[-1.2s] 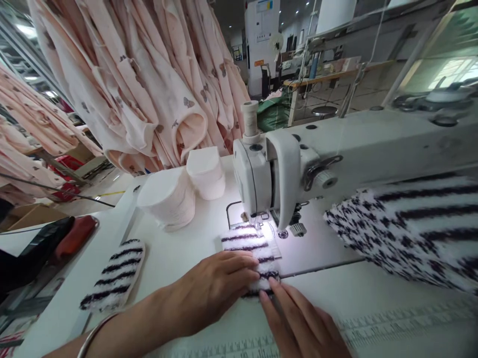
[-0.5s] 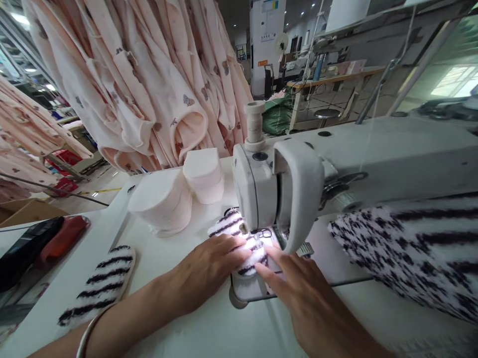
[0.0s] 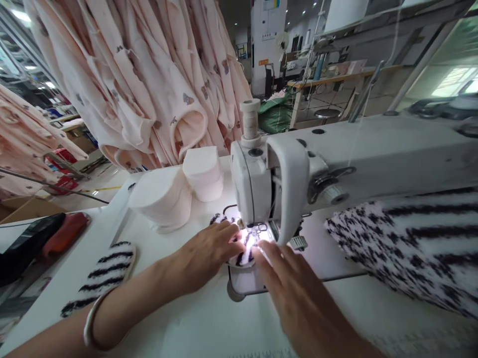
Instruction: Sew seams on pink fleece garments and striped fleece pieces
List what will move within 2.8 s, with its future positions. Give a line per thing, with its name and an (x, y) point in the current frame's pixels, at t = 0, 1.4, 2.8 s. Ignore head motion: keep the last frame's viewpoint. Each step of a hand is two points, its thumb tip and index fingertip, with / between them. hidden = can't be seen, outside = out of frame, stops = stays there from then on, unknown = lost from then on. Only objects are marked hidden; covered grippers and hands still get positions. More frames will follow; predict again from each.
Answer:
black-and-white striped fleece piece: (239, 244) (246, 255) (230, 230)
left hand: (232, 249)/(244, 256) (250, 274)/(258, 267) (247, 265)/(261, 254)
right hand: (280, 275)/(251, 251) (295, 268)/(259, 254) (291, 274)/(260, 251)

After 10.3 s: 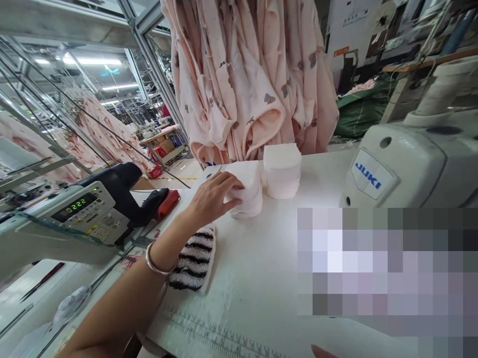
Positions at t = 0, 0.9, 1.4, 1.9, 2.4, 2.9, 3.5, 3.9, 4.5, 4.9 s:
black-and-white striped fleece piece: hidden hidden hidden outside (355, 334) (349, 332) (341, 317) (359, 321) (353, 286) (351, 284)
pale pink fabric lining piece: (240, 179) (249, 145) hidden hidden hidden hidden hidden hidden hidden hidden
left hand: (241, 200)/(241, 189) (247, 136)/(239, 146) unknown

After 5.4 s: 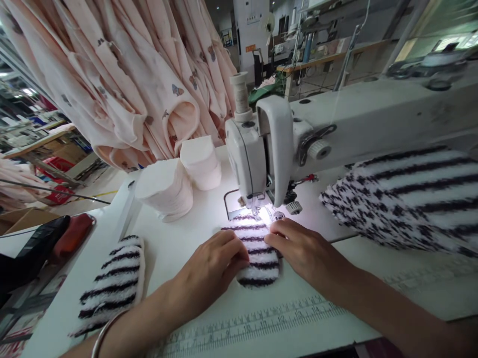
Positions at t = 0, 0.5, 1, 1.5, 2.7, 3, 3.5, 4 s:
black-and-white striped fleece piece: (252, 251) (248, 247) (241, 228) (236, 214) (242, 235) (250, 237) (246, 233) (244, 232)
left hand: (244, 260)/(246, 264) (247, 278)/(267, 273) (241, 244)/(258, 242) (242, 232)/(249, 229) (242, 245)/(248, 244) (253, 244)/(255, 237) (250, 255)/(257, 253) (252, 267)/(264, 254)
right hand: (287, 239)/(273, 251) (287, 310)/(265, 279) (271, 267)/(252, 246) (280, 241)/(254, 226) (285, 257)/(254, 235) (286, 237)/(260, 229) (321, 265)/(279, 244) (287, 276)/(261, 254)

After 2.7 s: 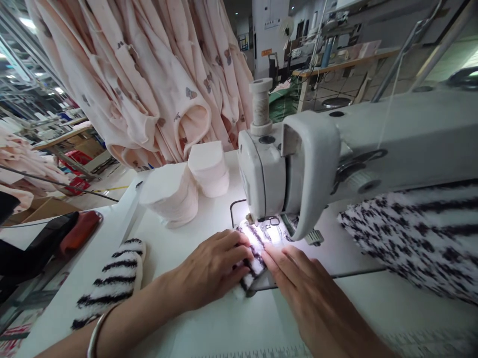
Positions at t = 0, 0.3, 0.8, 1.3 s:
black-and-white striped fleece piece: (249, 255) (258, 257) (254, 253) (251, 252)
left hand: (249, 267)/(254, 266) (261, 267)/(264, 259) (257, 280)/(265, 280) (259, 296)/(273, 282)
right hand: (297, 288)/(262, 256) (299, 263)/(270, 250) (341, 303)/(291, 270) (300, 314)/(269, 281)

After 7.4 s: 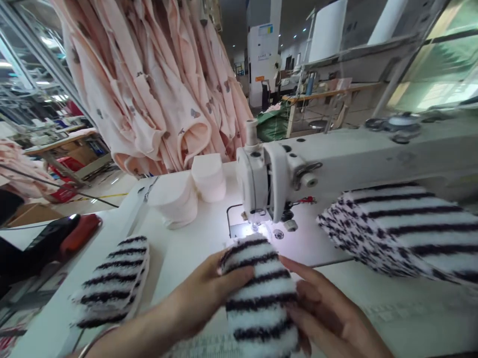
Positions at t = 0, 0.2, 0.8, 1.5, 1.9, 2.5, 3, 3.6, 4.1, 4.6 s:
black-and-white striped fleece piece: (258, 296) (244, 272) (249, 280) (256, 270) (255, 271) (253, 265) stops
left hand: (255, 267)/(260, 261) (237, 257)/(237, 255) (239, 246)/(235, 248) (246, 240)/(251, 230) (254, 255)/(265, 240) (249, 251)/(259, 249) (243, 275)/(247, 278) (243, 273)/(252, 273) (249, 270)/(252, 275) (251, 288)/(268, 284)
right hand: (291, 291)/(276, 260) (264, 279)/(254, 260) (275, 293)/(256, 262) (287, 273)/(265, 252) (275, 267)/(259, 249) (275, 264)/(257, 244) (280, 255)/(267, 263) (304, 286)/(271, 276) (300, 306)/(271, 290) (299, 312)/(272, 297)

